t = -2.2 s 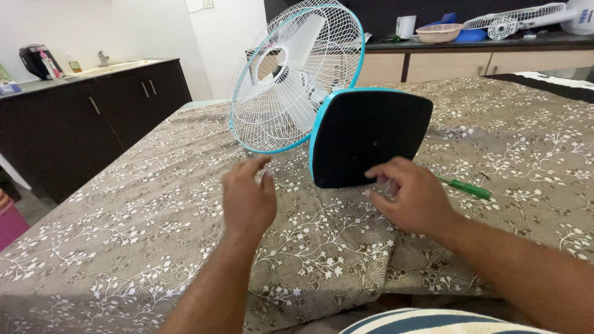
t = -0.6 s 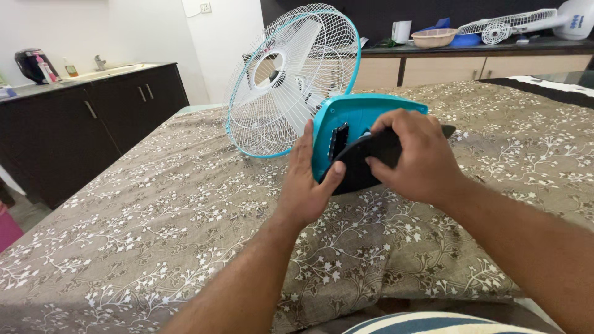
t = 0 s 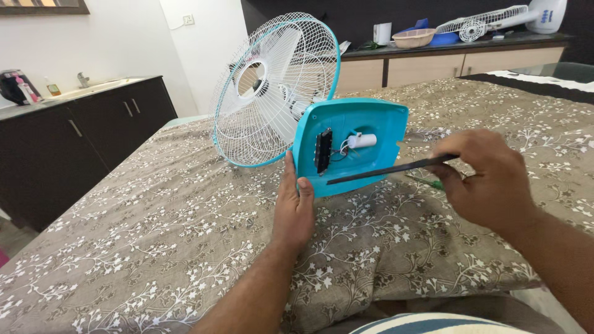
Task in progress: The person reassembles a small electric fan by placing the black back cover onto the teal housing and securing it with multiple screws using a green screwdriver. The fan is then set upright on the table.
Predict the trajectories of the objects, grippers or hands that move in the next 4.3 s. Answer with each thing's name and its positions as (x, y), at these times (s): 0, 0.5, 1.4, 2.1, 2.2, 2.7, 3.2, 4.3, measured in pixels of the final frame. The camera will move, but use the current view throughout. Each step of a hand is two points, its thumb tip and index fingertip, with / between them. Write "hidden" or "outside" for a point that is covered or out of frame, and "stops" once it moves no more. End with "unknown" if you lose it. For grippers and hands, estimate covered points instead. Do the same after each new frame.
black plastic base cover: (404, 168) (505, 161) (519, 178) stops
green screwdriver: (433, 184) (433, 184) (440, 185) (394, 166) (366, 182) (338, 196) (335, 201) (333, 190)
left hand: (305, 175)/(286, 153) (309, 176)/(286, 153) (312, 176)/(285, 154) (320, 183)/(332, 184) (316, 179)/(337, 180) (314, 174)/(335, 163) stops
right hand: (431, 166)/(437, 156) (533, 170)/(520, 157) (452, 195)/(449, 177) (400, 177)/(394, 178) (380, 182)/(365, 192) (345, 188)/(340, 198) (341, 193)/(337, 204) (336, 189)/(339, 196)

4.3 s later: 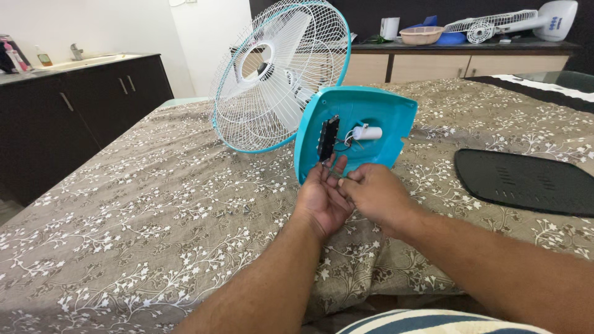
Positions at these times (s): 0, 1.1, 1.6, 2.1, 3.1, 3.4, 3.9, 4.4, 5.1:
right hand: (338, 179)/(341, 187) (338, 183)/(347, 174) (353, 182)/(348, 190) (350, 184)/(344, 188) (338, 178)/(335, 177) (345, 165)/(345, 184) (342, 178)/(350, 174) (344, 185)/(350, 175) (343, 183)/(352, 174)

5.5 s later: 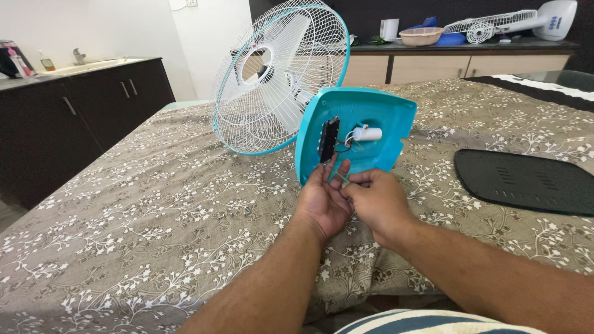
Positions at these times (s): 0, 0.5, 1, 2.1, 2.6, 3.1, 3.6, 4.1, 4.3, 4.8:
right hand: (346, 187)/(348, 182) (343, 185)/(344, 182) (341, 186)/(343, 182) (345, 175)/(336, 188) (342, 181)/(332, 193) (339, 181)/(338, 193) (338, 181)/(340, 193) (339, 179)/(343, 195) (339, 180)/(333, 189) (341, 173)/(338, 184)

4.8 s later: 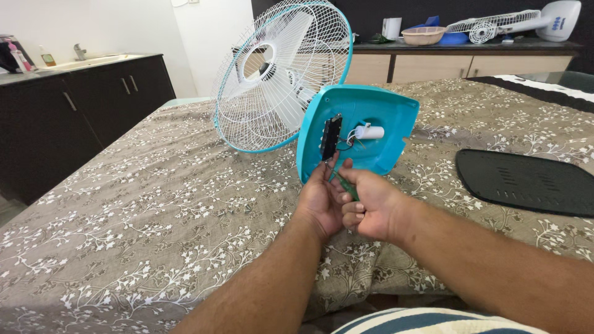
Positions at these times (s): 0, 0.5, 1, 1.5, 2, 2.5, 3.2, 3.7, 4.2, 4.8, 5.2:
green screwdriver: (344, 184) (342, 182) (340, 182) (341, 182) (336, 175) (340, 184) (360, 152) (358, 135) (360, 141) (356, 129) (360, 133)
left hand: (319, 163)/(339, 154) (320, 162)/(340, 153) (320, 163)/(339, 154) (320, 164)/(339, 155) (321, 162)/(338, 154) (319, 163)/(339, 155) (336, 159)/(341, 169) (336, 132)/(294, 94) (340, 134)/(309, 111) (332, 132)/(302, 106) (354, 121)/(356, 139)
right hand: (343, 172)/(340, 183) (344, 172)/(340, 183) (344, 172)/(338, 187) (342, 171)/(340, 185) (339, 173)/(340, 185) (346, 174)/(344, 180) (360, 155)/(358, 161) (356, 139)/(354, 154) (362, 131)/(349, 140) (350, 134)/(357, 146) (364, 130)/(366, 133)

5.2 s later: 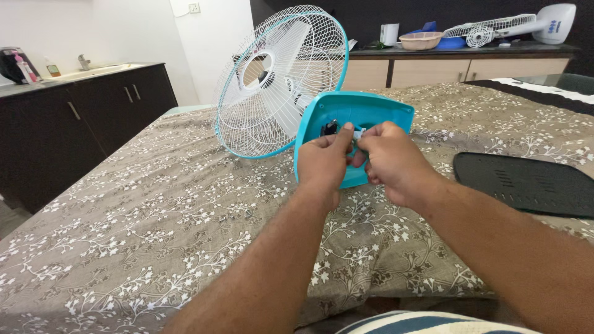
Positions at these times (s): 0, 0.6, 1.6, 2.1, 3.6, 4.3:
left hand: (350, 127)/(352, 145) (342, 126)/(352, 132) (343, 130)/(357, 129) (347, 132)/(359, 133) (351, 127)/(352, 140) (347, 127)/(352, 143)
right hand: (359, 136)/(362, 139) (379, 145)/(360, 143) (372, 150)/(365, 150) (377, 143)/(360, 150) (372, 140)/(365, 154) (366, 144)/(354, 155)

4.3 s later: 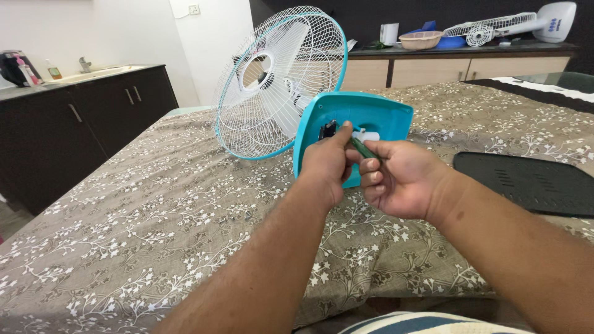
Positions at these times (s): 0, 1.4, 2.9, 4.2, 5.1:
green screwdriver: (359, 147) (357, 146) (354, 145) (388, 156) (388, 151)
left hand: (347, 126)/(352, 142) (333, 151)/(302, 121) (336, 153)/(304, 126) (370, 163)/(365, 161) (358, 129)/(376, 132)
right hand: (366, 143)/(354, 153) (356, 129)/(354, 146) (349, 137)/(353, 144) (388, 149)/(374, 153) (390, 145)/(391, 154)

